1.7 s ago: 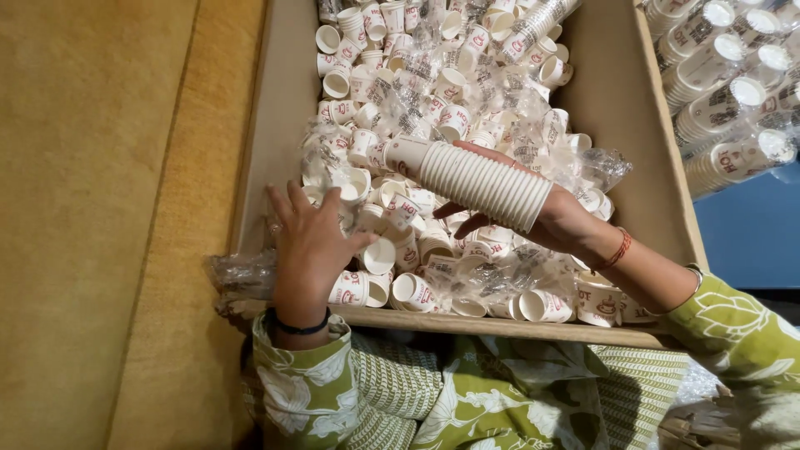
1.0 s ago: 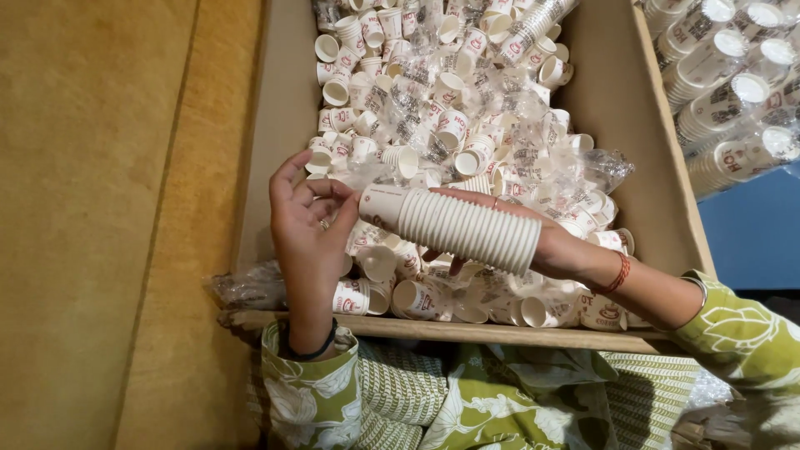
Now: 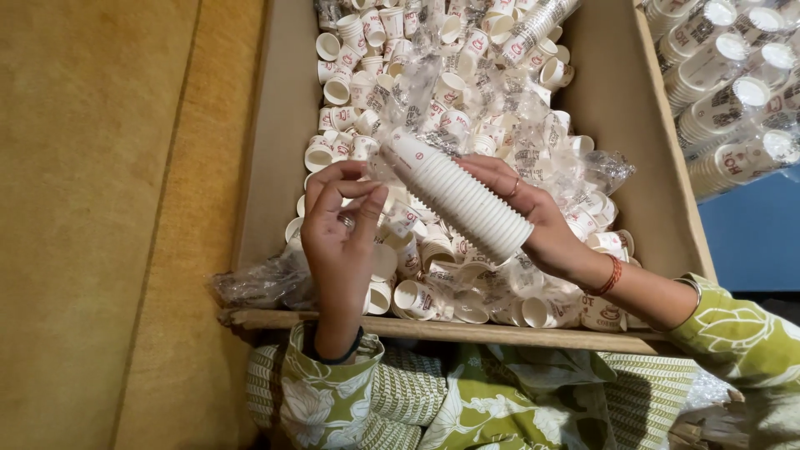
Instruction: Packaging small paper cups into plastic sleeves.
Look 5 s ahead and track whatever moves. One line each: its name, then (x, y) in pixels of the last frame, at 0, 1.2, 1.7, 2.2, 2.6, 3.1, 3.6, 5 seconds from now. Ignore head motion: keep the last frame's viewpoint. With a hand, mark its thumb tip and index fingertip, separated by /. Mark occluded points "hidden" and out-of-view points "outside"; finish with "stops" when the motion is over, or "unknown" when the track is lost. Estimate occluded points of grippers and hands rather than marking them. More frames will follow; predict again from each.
long stack of white paper cups: (456, 196) (434, 228) (434, 212) (454, 210) (464, 227) (516, 165) outside outside
clear plastic sleeve: (402, 131) (437, 228) (447, 211) (459, 206) (467, 227) (516, 165) outside outside
left hand: (385, 193)/(383, 192) (528, 287)/(526, 280) (480, 246)/(474, 233) (458, 230)/(455, 230) (453, 241)/(460, 239) (414, 196)/(372, 161) (431, 193)/(407, 154) (443, 202)/(437, 187)
right hand: (478, 222)/(460, 170) (480, 239)/(488, 214) (498, 213)/(499, 198) (516, 224)/(504, 207) (477, 257)/(467, 203) (534, 201)/(580, 150) outside (585, 287)/(562, 288)

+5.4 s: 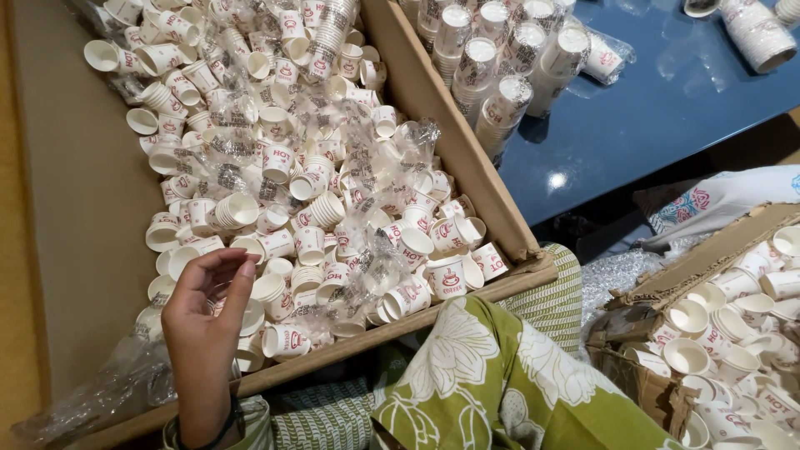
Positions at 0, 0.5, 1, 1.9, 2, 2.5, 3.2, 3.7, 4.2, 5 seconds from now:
short stack of white paper cups: (320, 211) (320, 211) (320, 211) (299, 210) (303, 245) (289, 241) (294, 241) (295, 239) (287, 225) (283, 253)
left hand: (248, 266)/(240, 253) (246, 267)/(239, 256) (67, 162)/(56, 171) (305, 291)/(270, 262) (310, 282)/(252, 237) (281, 300)/(249, 254) (291, 296)/(225, 228) (298, 295)/(251, 250) (297, 288)/(240, 240) (299, 297)/(238, 231)
right hand: (410, 299)/(394, 308) (399, 355)/(377, 374) (343, 444)/outside (311, 197)/(291, 194) (321, 215)/(296, 215) (309, 212)/(283, 211) (305, 210)/(288, 209) (308, 201)/(291, 202) (319, 182)/(292, 180) (317, 202)/(285, 207)

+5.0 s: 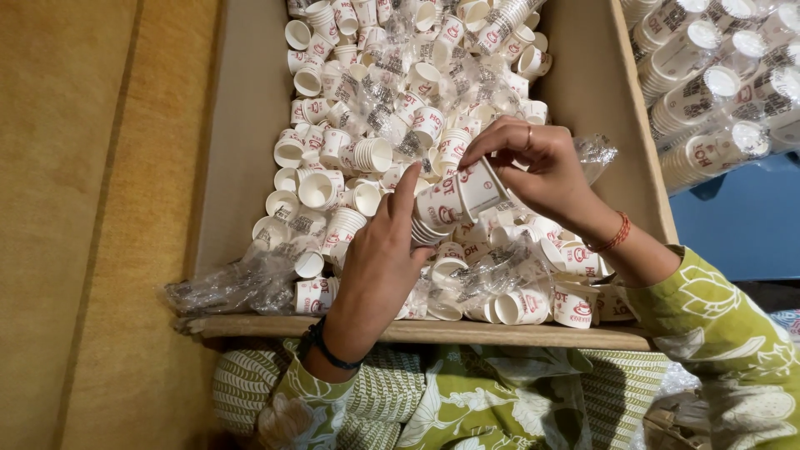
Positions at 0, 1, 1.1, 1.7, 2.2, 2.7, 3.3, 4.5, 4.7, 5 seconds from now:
short stack of white paper cups: (450, 202) (424, 211) (419, 211) (415, 220) (412, 216) (413, 217) (416, 207) (409, 215) stops
white paper cup with red print: hidden (449, 158) (457, 162) (424, 205) (417, 208) (416, 208) (423, 203) hidden hidden hidden
white paper cup with red print: hidden hidden hidden hidden (445, 198) (422, 197) (425, 198) hidden hidden hidden
short stack of white paper cups: hidden hidden hidden hidden hidden hidden hidden (483, 178) (470, 196) (468, 189)
left hand: (432, 249)/(409, 163) (437, 240)/(416, 170) (426, 240)/(412, 176) (392, 239)/(395, 169) (391, 237)/(402, 180) (388, 234)/(402, 158) (417, 234)/(410, 156) (380, 236)/(398, 169) (387, 235)/(407, 169) (391, 234)/(401, 157)
right hand: (498, 165)/(473, 158) (453, 164)/(437, 147) (456, 178)/(456, 153) (444, 202)/(441, 183) (440, 211)/(437, 201) (445, 213)/(445, 204) (420, 254)/(409, 232) (480, 168)/(469, 155) (475, 184)/(462, 170) (475, 179)/(459, 168)

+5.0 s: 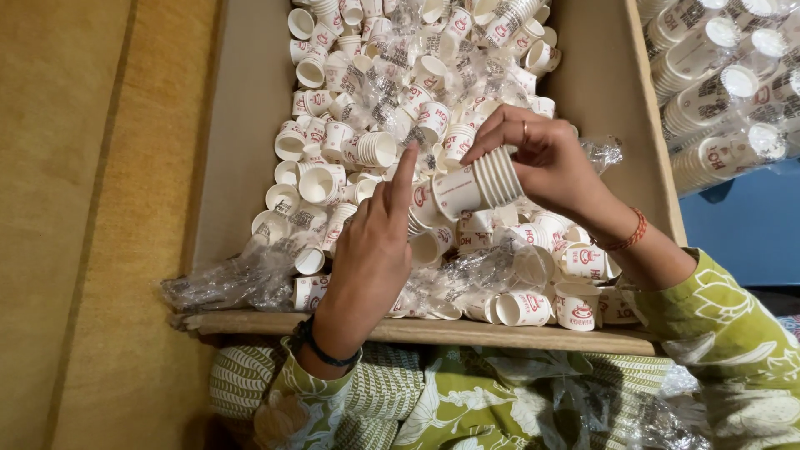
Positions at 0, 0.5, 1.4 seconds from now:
short stack of white paper cups: (419, 212) (439, 207) (440, 196)
short stack of white paper cups: (476, 185) (492, 178) (516, 148)
left hand: (396, 228)/(409, 150) (410, 228)/(446, 147) (438, 235)/(452, 151)
right hand: (483, 175)/(468, 163) (496, 158)/(483, 149) (510, 138)/(506, 133)

